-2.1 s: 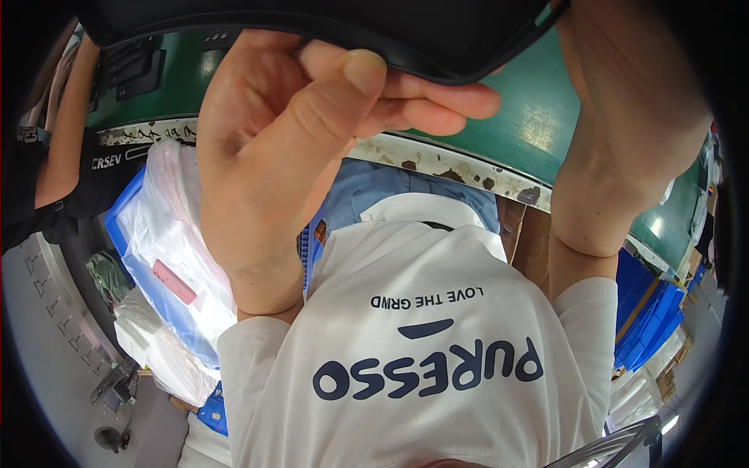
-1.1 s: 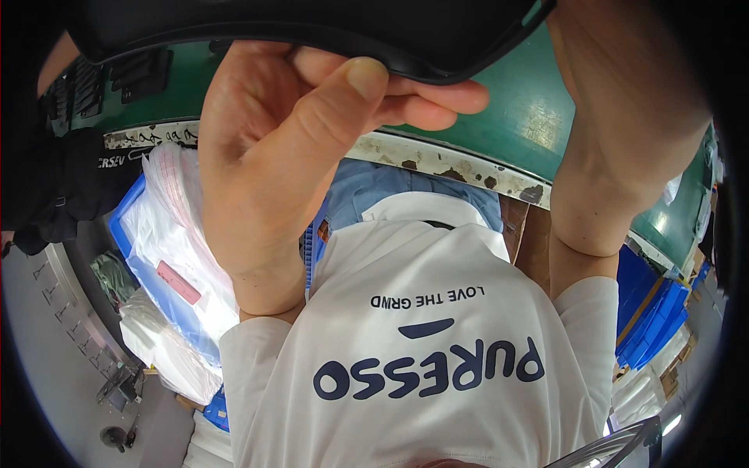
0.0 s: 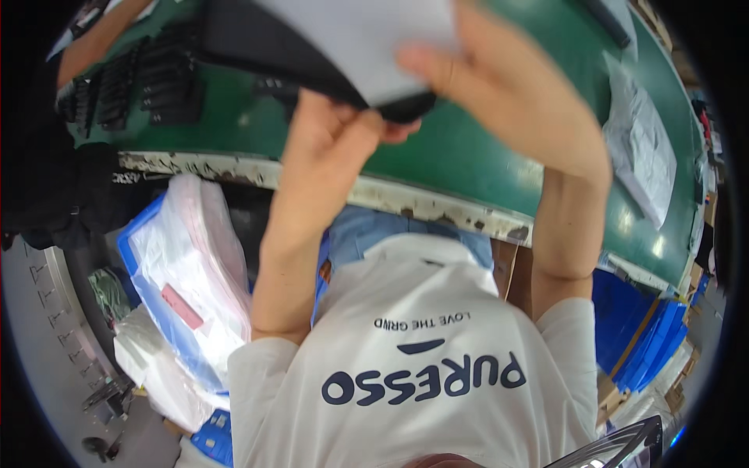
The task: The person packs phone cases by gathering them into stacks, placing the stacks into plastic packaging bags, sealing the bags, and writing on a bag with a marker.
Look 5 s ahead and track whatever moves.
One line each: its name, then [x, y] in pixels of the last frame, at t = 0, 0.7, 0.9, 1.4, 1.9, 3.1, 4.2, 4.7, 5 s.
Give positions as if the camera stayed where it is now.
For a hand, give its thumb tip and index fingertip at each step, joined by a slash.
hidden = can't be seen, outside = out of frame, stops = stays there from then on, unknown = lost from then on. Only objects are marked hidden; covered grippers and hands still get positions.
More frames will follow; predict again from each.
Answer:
black phone case with white foam insert: [334, 47] [356, 102] outside [381, 11] outside hidden hidden hidden hidden
stack of black phone cases: [279, 91] [279, 91] [279, 91] [338, 20] outside [422, 28] [571, 92] [568, 100] [609, 98]
translucent plastic packaging bag: [193, 275] [193, 275] [193, 275] [193, 275] [193, 275] [193, 275] [307, 118] [457, 62] [449, 68]
left hand: [383, 120]/[378, 79] [317, 93]/[322, 74] [312, 156]/[320, 138] [337, 29]/[308, 40] [373, 31]/[328, 0] [369, 121]/[358, 92] [489, 116]/[489, 103] [499, 168]/[516, 147] [499, 151]/[510, 137]

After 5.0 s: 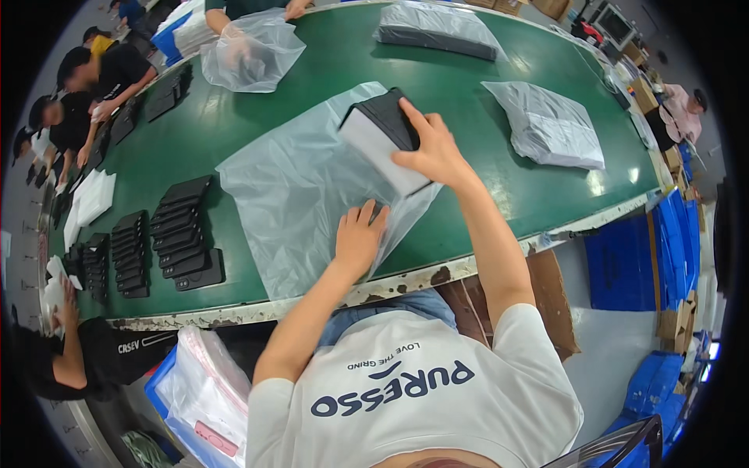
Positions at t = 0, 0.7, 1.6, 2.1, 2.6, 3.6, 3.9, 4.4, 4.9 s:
stack of black phone cases: [386, 138] [451, 221] [357, 128] [342, 146] [394, 128] stops
translucent plastic packaging bag: [314, 193] [338, 182] [324, 194] [319, 215] [297, 206] stops
stack of black phone cases: [185, 232] [185, 232] [185, 232] [185, 232] [185, 232] [212, 226] [195, 216] [220, 222] [240, 242]
left hand: [380, 228]/[384, 212] [388, 206]/[390, 200] [273, 306]/[270, 283] [272, 221]/[254, 193] [312, 226]/[298, 203] [194, 234]/[193, 240] [196, 232]/[178, 232] [230, 249]/[192, 242] [211, 236]/[233, 254]
right hand: [400, 160]/[406, 105] [469, 255]/[487, 185] [338, 146]/[362, 105] [336, 164]/[360, 121] [276, 221]/[262, 185] [211, 223]/[232, 200] [206, 231]/[216, 199] [236, 240]/[225, 200] [224, 242]/[241, 204]

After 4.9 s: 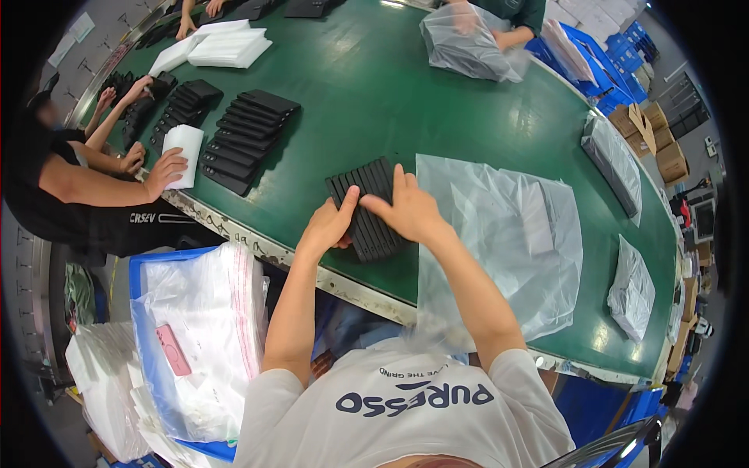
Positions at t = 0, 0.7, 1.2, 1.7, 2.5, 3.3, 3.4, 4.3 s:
translucent plastic packaging bag: [501, 248] [491, 257] [511, 257] [532, 253] [508, 239] [438, 203] [443, 212] [483, 230]
stack of black phone cases: [369, 208] [607, 264] [562, 371] [582, 357] [585, 253] [487, 207] [470, 216] [470, 216]
stack of black phone cases: [247, 139] [247, 139] [247, 139] [247, 139] [247, 139] [247, 139] [247, 139] [277, 145]
left hand: [357, 186]/[350, 212] [486, 322]/[491, 302] [475, 349]/[483, 331] [517, 272]/[515, 279] [453, 208]/[447, 214] [414, 200]/[403, 171] [426, 204]/[417, 175] [263, 167]/[256, 171]
right hand: [365, 202]/[398, 177] [588, 265]/[581, 231] [543, 393]/[544, 351] [527, 351]/[545, 303] [520, 204]/[553, 199] [425, 212]/[455, 175] [444, 261]/[459, 222] [298, 147]/[318, 119]

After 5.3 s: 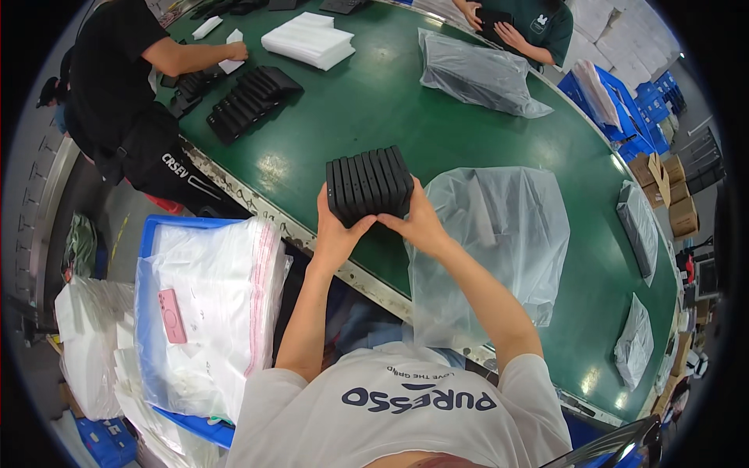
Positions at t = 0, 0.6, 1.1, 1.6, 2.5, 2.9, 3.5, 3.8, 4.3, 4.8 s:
translucent plastic packaging bag: [491, 252] [491, 252] [491, 252] [491, 252] [491, 237] [493, 250] [500, 246] [509, 241] [506, 249] [506, 249]
stack of black phone cases: [369, 185] [371, 212] [381, 194] [401, 189] [476, 253] [467, 238] [473, 211] [480, 211] stops
small bunch of black phone cases: [279, 83] [279, 83] [279, 83] [279, 83] [279, 83] [279, 83] [279, 83] [279, 83] [305, 99] [379, 93]
left hand: [371, 219]/[335, 180] [365, 200]/[339, 210] [354, 232]/[351, 206] [391, 255]/[386, 233] [491, 331]/[489, 326] [445, 233]/[437, 231] [435, 226]/[436, 217] [447, 198]/[442, 201] [311, 96]/[281, 86] [370, 87]/[372, 90]
right hand: [380, 219]/[403, 171] [378, 195]/[400, 197] [414, 171]/[402, 184] [405, 202]/[424, 159] [471, 263]/[511, 227] [471, 240]/[510, 217] [461, 234]/[499, 208] [476, 301]/[505, 278] [543, 345]/[565, 341] [584, 352]/[604, 350]

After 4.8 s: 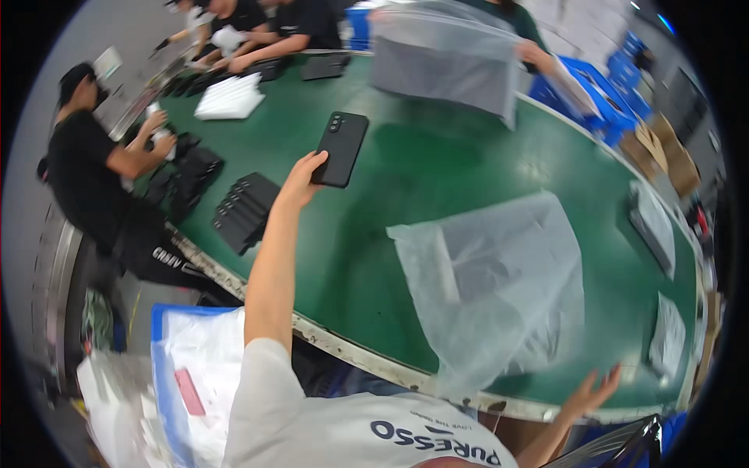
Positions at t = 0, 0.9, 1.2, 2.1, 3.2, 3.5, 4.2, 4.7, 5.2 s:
translucent plastic packaging bag: [497, 287] [491, 274] [489, 277] [481, 270] [423, 256] [476, 268] stops
stack of black phone cases: [246, 212] [246, 212] [246, 212] [246, 212] [246, 212] [246, 212] [264, 211] [269, 184] [271, 180]
small bunch of black phone cases: [339, 149] [511, 370] [486, 316] hidden hidden hidden hidden hidden hidden
left hand: [318, 155]/[323, 155] [485, 357]/[484, 353] [482, 363]/[485, 358] [415, 310]/[407, 320] [336, 280]/[335, 284] [331, 291]/[323, 290] [245, 231]/[254, 228] [233, 159]/[218, 162] [220, 163]/[203, 162]
right hand: [596, 368]/[618, 360] [517, 381]/[529, 362] [452, 312]/[474, 297] [567, 299]/[576, 303] [496, 306]/[494, 311] [555, 319]/[568, 303] [274, 224]/[286, 188] [299, 203]/[303, 163] [303, 208]/[300, 169]

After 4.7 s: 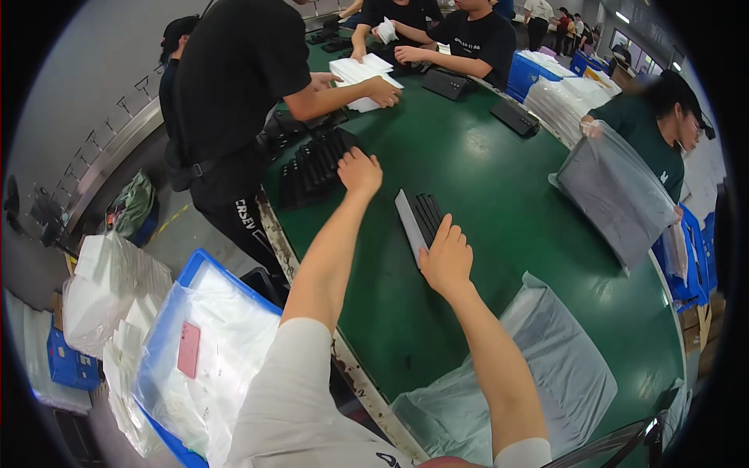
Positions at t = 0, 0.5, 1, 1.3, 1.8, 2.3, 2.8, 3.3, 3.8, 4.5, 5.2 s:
translucent plastic packaging bag: [532, 380] [532, 380] [532, 380] [532, 380] [532, 380] [532, 380] [532, 380] [511, 381] [491, 350] [503, 358] [518, 352]
stack of black phone cases: [420, 227] [426, 224] [414, 269] [418, 291] [447, 338] [438, 358] [451, 362] [466, 366] outside [553, 449] hidden
small bunch of black phone cases: [348, 149] [349, 147] [398, 268] [400, 295] [426, 345] hidden hidden hidden hidden hidden hidden
left hand: [377, 159]/[359, 152] [358, 152]/[341, 140] [396, 257]/[383, 252] [418, 278]/[402, 261] [433, 340]/[412, 292] [440, 325]/[412, 301] [456, 332]/[428, 288] [456, 328]/[452, 281] [451, 466]/[470, 438] [519, 422]/[564, 408] [460, 447]/[473, 436]
right hand: [427, 252]/[454, 216] [427, 258]/[449, 221] [418, 284]/[454, 244] [417, 302]/[434, 278] [438, 342]/[469, 309] [429, 345]/[466, 325] [431, 397]/[460, 362] [585, 403]/[600, 402] [498, 436]/[505, 433] [503, 454]/[510, 454] [502, 433]/[508, 417]

